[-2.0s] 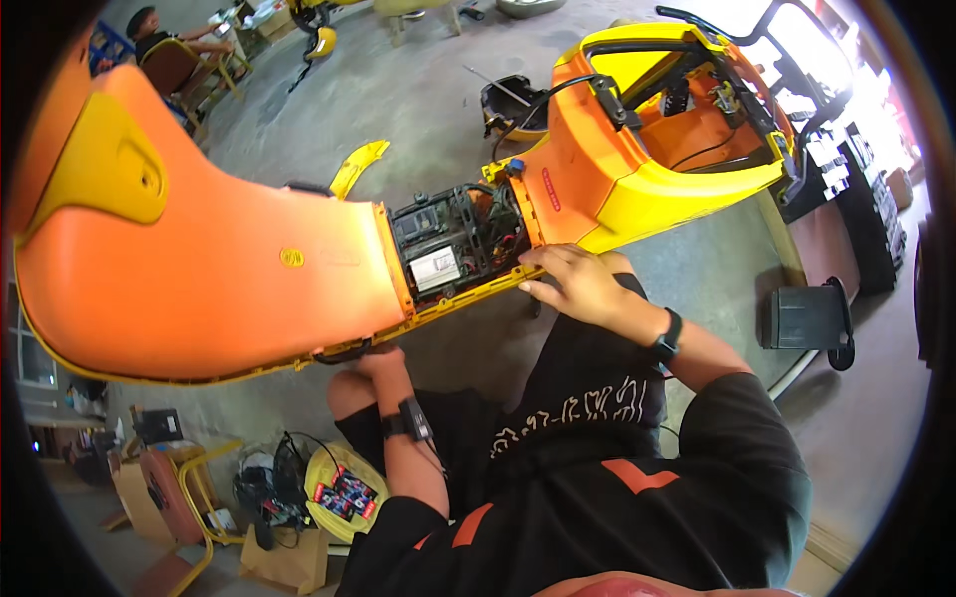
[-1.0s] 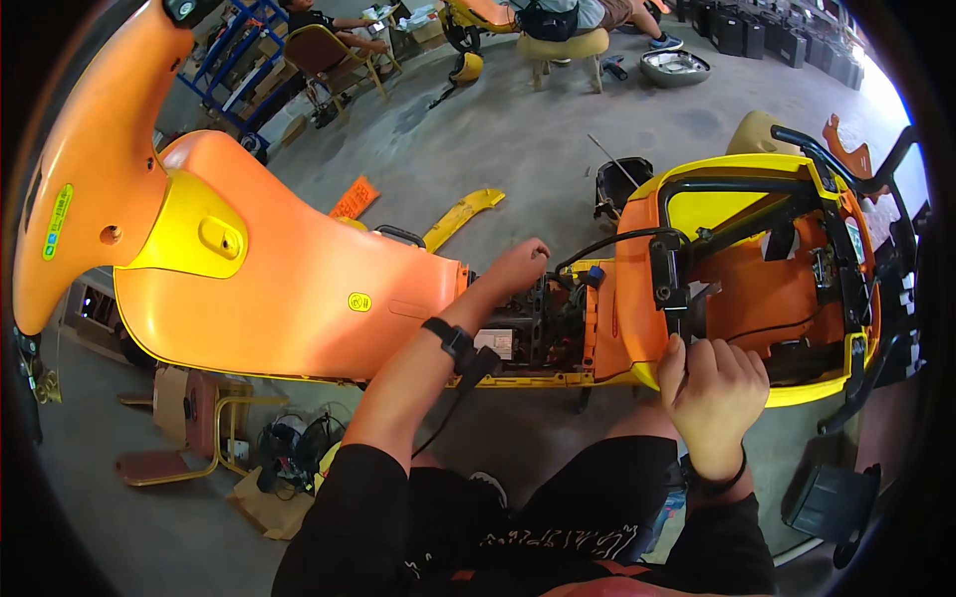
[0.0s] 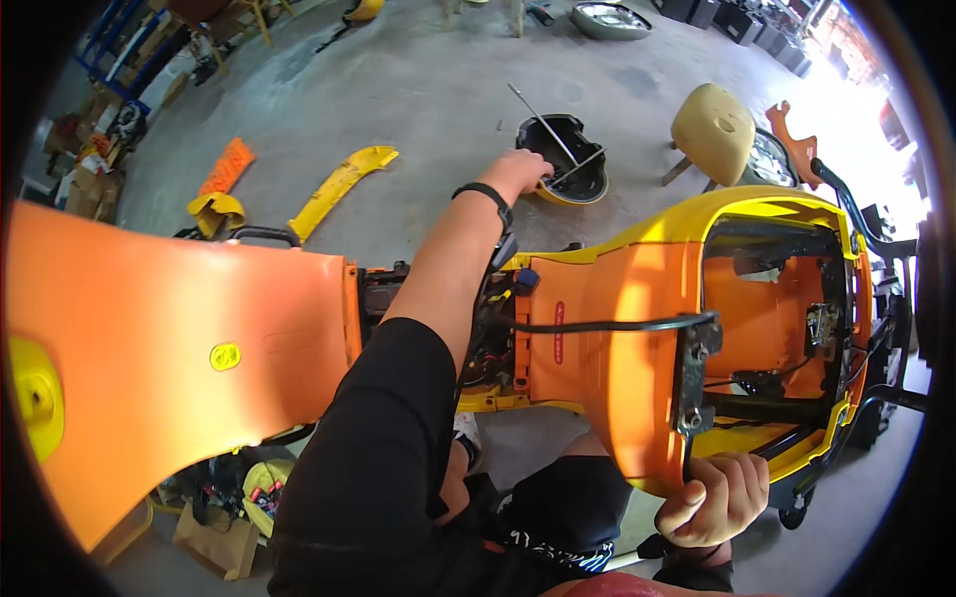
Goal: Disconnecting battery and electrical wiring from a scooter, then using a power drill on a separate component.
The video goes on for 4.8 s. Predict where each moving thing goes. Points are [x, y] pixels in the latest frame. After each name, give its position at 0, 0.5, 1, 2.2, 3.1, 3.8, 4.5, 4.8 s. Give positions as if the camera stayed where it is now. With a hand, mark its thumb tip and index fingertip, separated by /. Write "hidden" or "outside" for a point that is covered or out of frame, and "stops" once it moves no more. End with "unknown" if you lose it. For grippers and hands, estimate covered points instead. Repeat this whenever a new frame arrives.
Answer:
black and yellow helmet holding hardware: [565, 158] [550, 158] [486, 177] [464, 194] [455, 196] stops
left hand: [534, 182]/[548, 175] [518, 181]/[530, 177] [440, 194]/[453, 189] [435, 218]/[451, 219] [462, 217]/[468, 216] [457, 216]/[460, 211] [476, 219]/[474, 216] [466, 209]/[464, 213]
right hand: [697, 480]/[698, 472] [692, 482]/[696, 482] [706, 479]/[704, 477] [721, 482]/[713, 471] [711, 485]/[705, 486] [707, 490]/[702, 499] [696, 483]/[697, 487] [714, 470]/[699, 467]

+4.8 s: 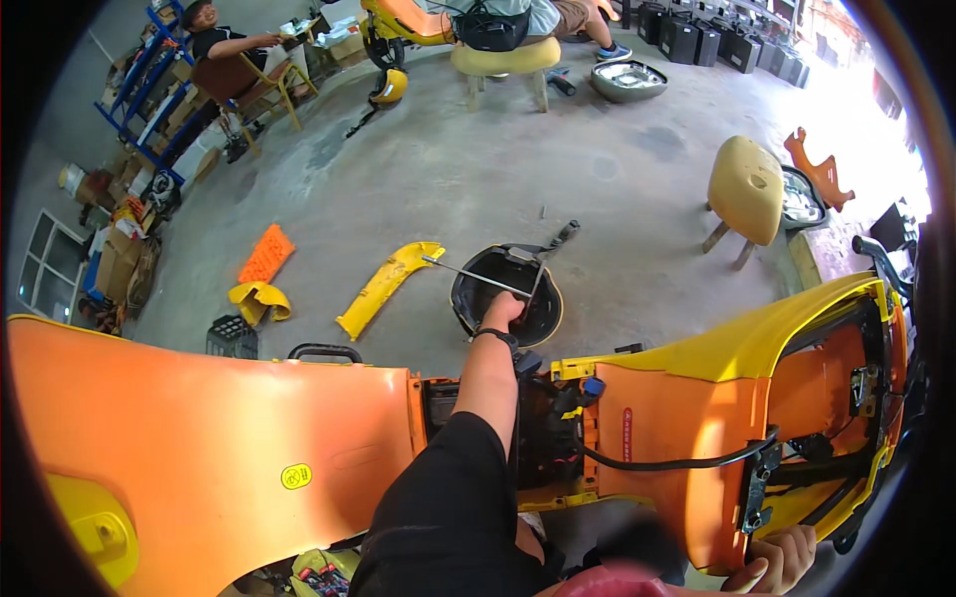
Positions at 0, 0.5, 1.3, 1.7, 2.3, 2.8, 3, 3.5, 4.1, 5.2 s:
left hand: [520, 303]/[517, 306] [517, 289]/[508, 300] [535, 451]/[524, 441] [518, 579]/[519, 570] [536, 539]/[543, 538] [528, 530]/[535, 543] [531, 532]/[534, 548] [530, 530]/[538, 543] [527, 532]/[540, 529] [517, 516]/[529, 524]
right hand: [770, 551]/[759, 545] [749, 545]/[751, 549] [731, 529]/[741, 545] [744, 526]/[751, 544] [767, 514]/[764, 521] [771, 508]/[767, 516] [772, 506]/[766, 519] [771, 508]/[767, 518] [769, 506]/[766, 512] [769, 510]/[764, 521]

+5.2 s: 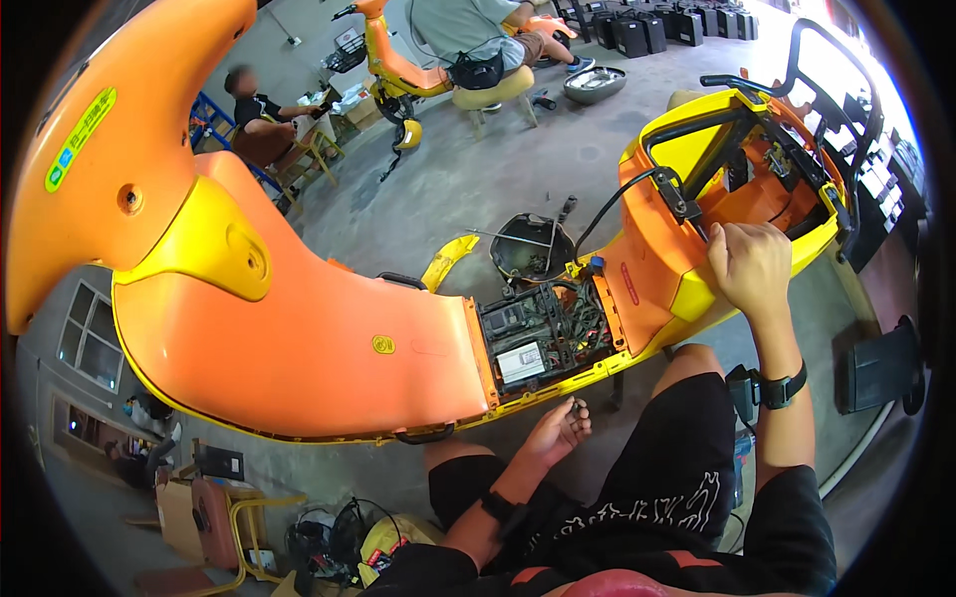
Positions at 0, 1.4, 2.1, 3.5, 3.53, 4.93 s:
small dark screw: [580, 404] [575, 405] [571, 393] [539, 387] [546, 384] [530, 388]
left hand: [569, 399]/[580, 404] [555, 392]/[576, 405] [551, 390]/[573, 397] [508, 389]/[503, 383] [512, 389]/[506, 383] [494, 401]/[506, 390]
right hand: [716, 227]/[733, 253] [696, 286]/[699, 274] [572, 394]/[574, 389] [537, 388]/[544, 387] [539, 387]/[547, 386] [532, 383]/[543, 384]

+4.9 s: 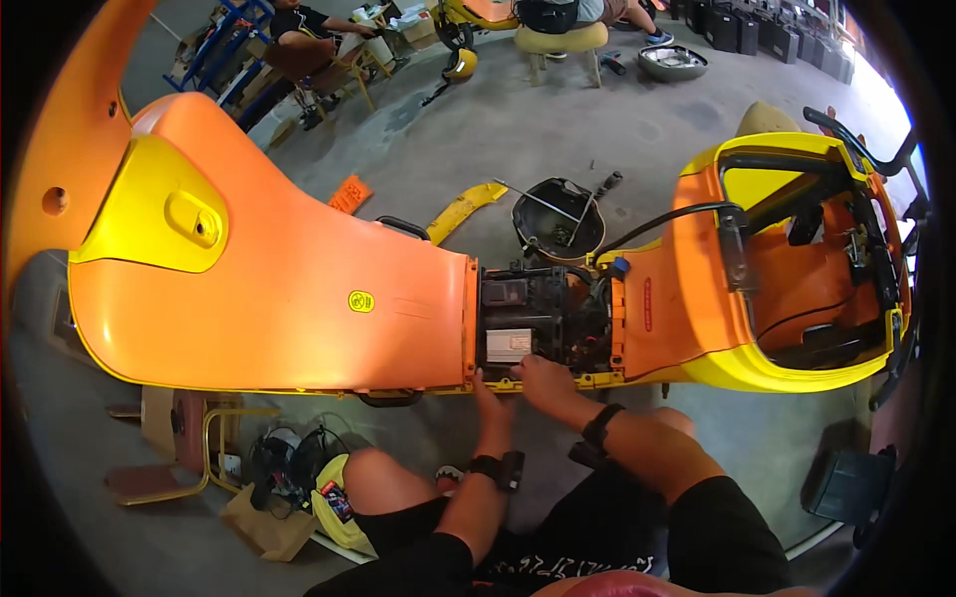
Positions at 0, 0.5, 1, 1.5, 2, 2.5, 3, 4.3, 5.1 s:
left hand: [474, 371]/[491, 361] [488, 377]/[495, 362] [484, 373]/[492, 360] [468, 375]/[484, 353] [457, 367]/[452, 367] [462, 366]/[468, 359] [457, 371]/[471, 352] [415, 372]/[426, 347] [415, 373]/[424, 348]
right hand: [516, 368]/[528, 371] [529, 369]/[541, 368] [514, 382]/[517, 378] [515, 384]/[522, 376] [513, 383]/[525, 374] [473, 379]/[483, 372] [511, 377]/[524, 374] [511, 361]/[523, 365] [513, 358]/[525, 362]

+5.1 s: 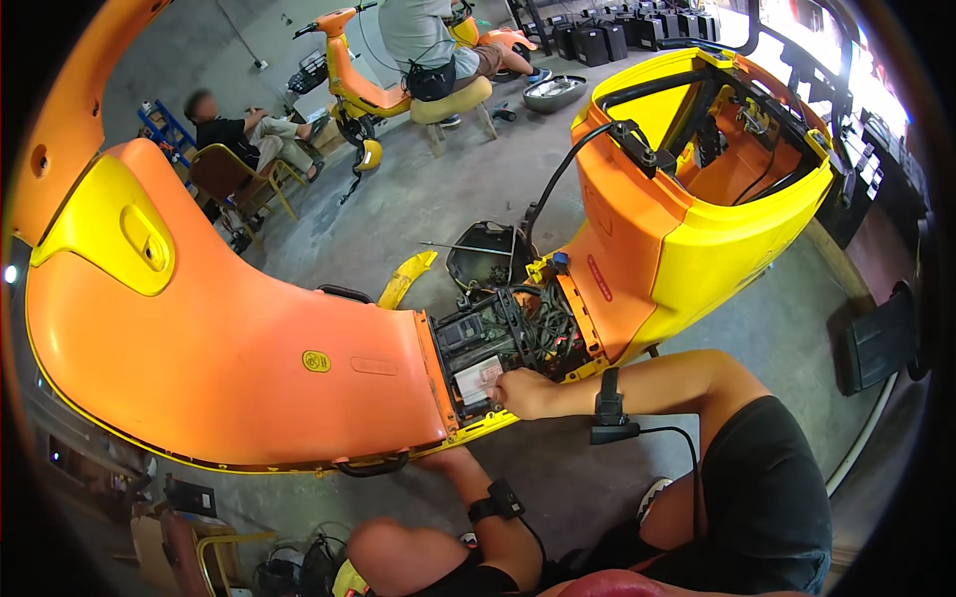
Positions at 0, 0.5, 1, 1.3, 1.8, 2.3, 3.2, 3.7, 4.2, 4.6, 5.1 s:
right hand: [490, 393]/[503, 396] [488, 390]/[503, 396] [488, 389]/[500, 393] [489, 392]/[499, 396] [495, 392]/[508, 391] [490, 410]/[516, 399] [491, 400]/[511, 397] [485, 419]/[513, 405] [504, 437]/[520, 404] stops

